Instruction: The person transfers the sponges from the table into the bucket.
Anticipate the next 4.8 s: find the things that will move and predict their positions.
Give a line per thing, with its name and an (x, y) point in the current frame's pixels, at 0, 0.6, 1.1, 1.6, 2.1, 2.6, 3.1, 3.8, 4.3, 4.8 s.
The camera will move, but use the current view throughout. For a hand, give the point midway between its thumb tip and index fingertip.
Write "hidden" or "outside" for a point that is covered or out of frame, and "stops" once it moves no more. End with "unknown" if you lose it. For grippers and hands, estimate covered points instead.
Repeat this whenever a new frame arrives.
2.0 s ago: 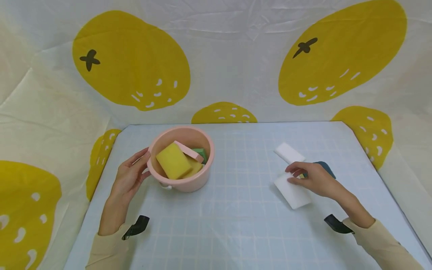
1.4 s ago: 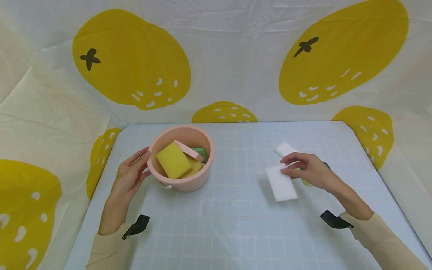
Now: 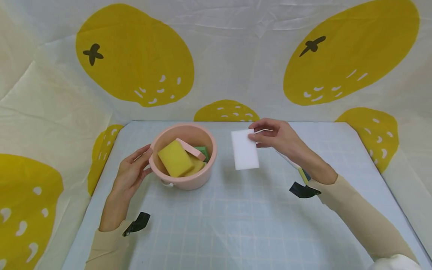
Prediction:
white sponge: (245, 149) (223, 139) (208, 133) (199, 135) (191, 138) stops
right hand: (250, 133) (227, 123) (209, 118) (191, 122) (183, 130) (196, 129) (218, 126) (249, 129) (271, 134) (288, 140)

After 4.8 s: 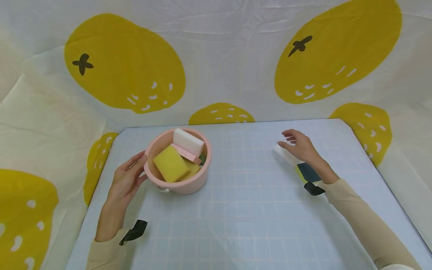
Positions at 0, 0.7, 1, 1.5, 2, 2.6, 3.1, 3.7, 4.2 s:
white sponge: (285, 154) (285, 154) (285, 154) (283, 154) (279, 147) (268, 140) (253, 135) (226, 131) (203, 132)
right hand: (282, 139) (289, 150) (289, 150) (288, 149) (284, 141) (274, 134) (259, 130) (231, 126) (207, 126)

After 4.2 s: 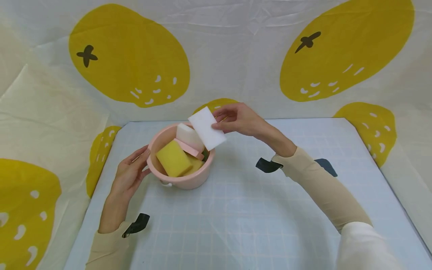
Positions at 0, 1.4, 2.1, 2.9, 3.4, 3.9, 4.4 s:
white sponge: (207, 128) (187, 138) stops
right hand: (212, 122) (191, 131) (219, 130) (250, 132) (269, 135) (285, 141) (298, 152)

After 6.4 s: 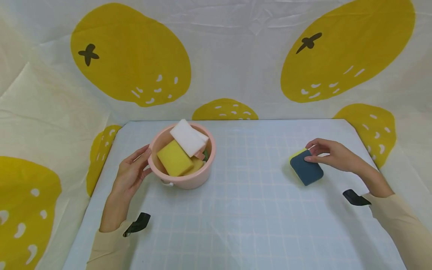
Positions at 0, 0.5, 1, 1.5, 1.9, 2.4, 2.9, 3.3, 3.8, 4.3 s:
blue and yellow scouring sponge: (306, 167) (294, 157) (282, 150) (268, 142) (255, 138) (231, 137) (208, 137) (193, 144) (189, 152) (185, 157)
right hand: (309, 157) (302, 146) (291, 137) (276, 129) (262, 124) (234, 122) (207, 123) (185, 132) (176, 145) (171, 152)

